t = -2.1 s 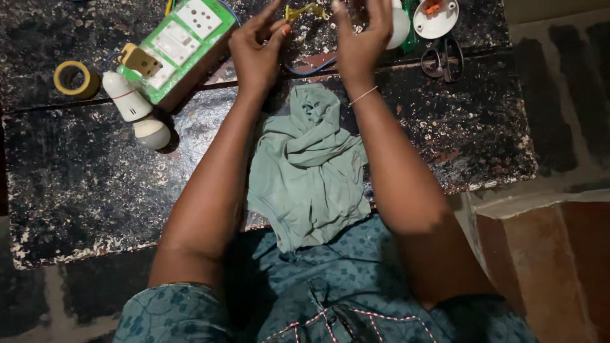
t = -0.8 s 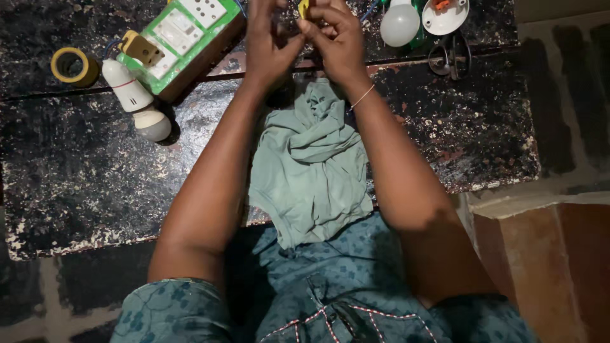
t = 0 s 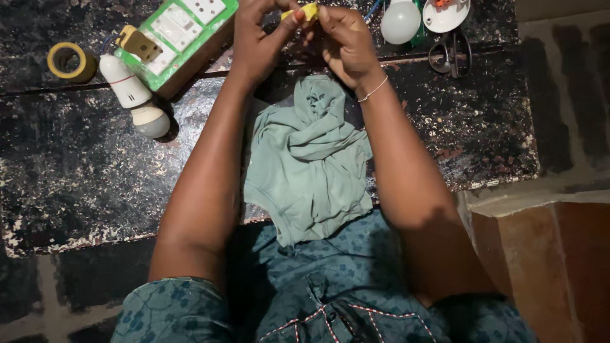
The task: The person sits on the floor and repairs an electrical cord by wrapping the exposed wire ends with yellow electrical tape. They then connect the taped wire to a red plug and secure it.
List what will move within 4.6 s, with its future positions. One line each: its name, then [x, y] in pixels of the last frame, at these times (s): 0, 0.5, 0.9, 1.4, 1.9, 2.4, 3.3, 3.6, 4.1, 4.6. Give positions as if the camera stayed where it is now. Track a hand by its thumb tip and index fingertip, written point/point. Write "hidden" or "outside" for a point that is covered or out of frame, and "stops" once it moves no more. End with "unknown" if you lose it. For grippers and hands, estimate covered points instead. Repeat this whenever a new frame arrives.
blue electrical wire: [372, 11] [370, 11] [378, 12] [390, 17] [392, 13] [388, 13] [395, 118] [413, 135] [416, 130] [421, 137]
strip of yellow tape: [306, 11] [299, 12] [306, 5] [303, 7] [287, 15] [298, 11] [301, 9] [296, 12] [296, 7] [296, 15]
left hand: [300, 14]/[293, 12] [296, 9]/[294, 8] [297, 7]/[292, 4] [295, 10]/[291, 10] [291, 15]/[290, 11] [292, 10]/outside [294, 19]/[295, 11] [291, 21]/[293, 14] [288, 9]/outside [291, 17]/[293, 4]
right hand: [327, 11]/[308, 20] [311, 22]/[301, 28] [312, 8]/[305, 7] [311, 8]/[314, 1] [306, 21]/[305, 11] [305, 20]/[296, 6] [326, 15]/outside [317, 15]/[310, 2] [311, 4]/outside [307, 17]/[305, 8]

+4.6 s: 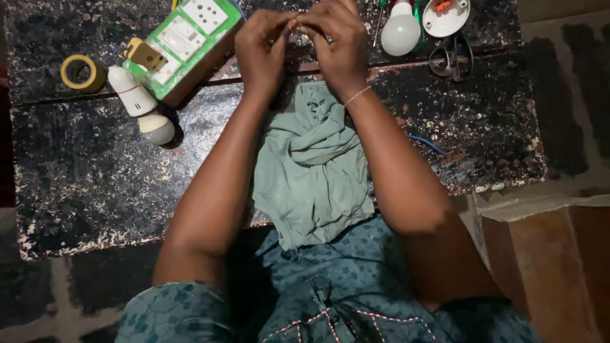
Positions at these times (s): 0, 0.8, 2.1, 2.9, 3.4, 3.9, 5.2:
blue electrical wire: [421, 140] [419, 142] [426, 155] [423, 154] [425, 162] hidden [427, 164]
right hand: [305, 26]/[303, 18] [299, 30]/[297, 16] [302, 41]/[302, 11] [297, 35]/[299, 20] [315, 26]/[315, 22] [312, 34]/[315, 19] [296, 46]/[294, 32]

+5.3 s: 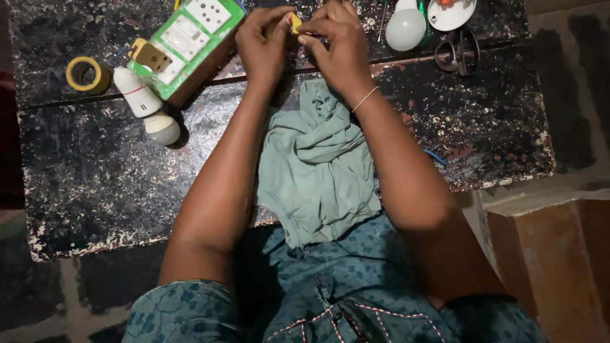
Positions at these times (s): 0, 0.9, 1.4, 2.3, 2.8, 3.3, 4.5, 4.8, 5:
blue electrical wire: [434, 156] [432, 154] [436, 158] [434, 152] [433, 150] [362, 115] [356, 121] [363, 119] [364, 120]
strip of yellow tape: [295, 22] [302, 17] [314, 19] [306, 17] [309, 10] [310, 14] [309, 21] [305, 21] [311, 25]
left hand: [288, 18]/[287, 10] [292, 17]/[292, 9] [308, 21]/[309, 13] [310, 19]/outside [311, 21]/[312, 12] [302, 13]/[306, 7] [302, 16]/[305, 15] [301, 16]/[302, 14] [306, 20]/[304, 16]
right hand: [301, 41]/[303, 29] [317, 20]/[315, 10] [328, 10]/[324, 1] [319, 13]/outside [317, 16]/[321, 11] [329, 3]/outside [323, 16]/[315, 28] [308, 21]/[316, 5] [312, 19]/[314, 17]

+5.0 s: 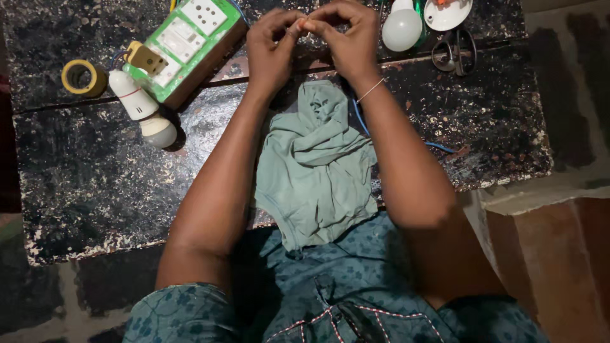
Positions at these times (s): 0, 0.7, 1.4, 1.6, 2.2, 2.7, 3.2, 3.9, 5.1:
blue electrical wire: [361, 122] [364, 119] [364, 119] [364, 119] [363, 124] [361, 122] [361, 122] [430, 147] [364, 120]
strip of yellow tape: [307, 27] [305, 27] [312, 30] [311, 28] [301, 18] [303, 19] [301, 16] [301, 16] hidden
left hand: [302, 23]/[301, 18] [298, 22]/[302, 16] [306, 28]/[309, 24] [304, 27]/[306, 23] [294, 18]/[296, 12] [294, 21]/[306, 19] [300, 22]/[299, 14] [304, 23]/[301, 19] [306, 35]/[305, 28]
right hand: [308, 22]/[310, 20] [309, 21]/[313, 12] [317, 18]/[318, 17] [318, 16]/[314, 17] [316, 13]/[316, 15] [314, 9]/[311, 23] [315, 15]/[308, 20] [323, 23]/[314, 10] [308, 30]/[309, 21]

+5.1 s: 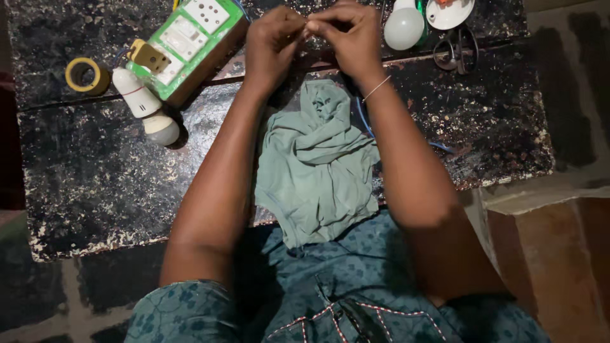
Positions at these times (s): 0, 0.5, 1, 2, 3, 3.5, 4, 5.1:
blue electrical wire: [365, 118] [364, 120] [361, 117] [372, 116] [363, 118] [438, 148] [441, 148] [374, 111]
strip of yellow tape: hidden [313, 25] [316, 25] [324, 13] [307, 16] [308, 23] hidden [314, 27]
left hand: [307, 32]/[306, 24] [308, 32]/[312, 24] [310, 29]/[315, 21] [280, 14]/[285, 6] [300, 19]/[301, 14] [305, 24]/[305, 16] [304, 28]/[307, 19] [308, 29]/[312, 21]
right hand: [309, 26]/[310, 18] [316, 16]/[318, 17] [318, 13]/[318, 19] outside [308, 22]/[314, 8] [310, 26]/[315, 16] [310, 27]/[317, 18] [321, 19]/[319, 16]

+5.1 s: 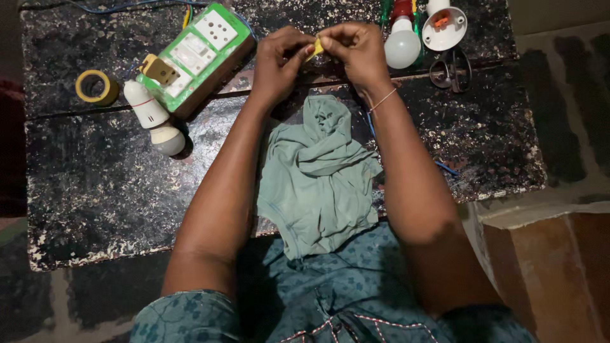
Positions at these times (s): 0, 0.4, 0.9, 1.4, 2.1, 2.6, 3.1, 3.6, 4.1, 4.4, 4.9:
blue electrical wire: [372, 126] [369, 128] [434, 161] [429, 156] [410, 115] [399, 114] [407, 41] [407, 64] [398, 96] [402, 80] [406, 101]
strip of yellow tape: [315, 48] [310, 46] [310, 40] [305, 55] [289, 52] [280, 50] [284, 35] [309, 46] [319, 45] [318, 45] [316, 50]
left hand: [310, 49]/[314, 43] [303, 41]/[306, 35] [304, 40]/[305, 31] [301, 42]/[303, 35] [284, 34]/[291, 29] [272, 29]/[282, 26] [280, 28]/[285, 24] [305, 43]/[308, 40] [313, 44]/[313, 39] [311, 44]/[312, 39] [312, 53]/[313, 48]
right hand: [322, 41]/[320, 38] [317, 52]/[318, 36] [323, 37]/[324, 32] [325, 38]/[327, 30] [349, 44]/[347, 36] [326, 70]/[333, 27] [340, 65]/[341, 60] [316, 55]/[326, 36] [321, 54]/[324, 37] [326, 51]/[329, 30] [313, 53]/[320, 47]

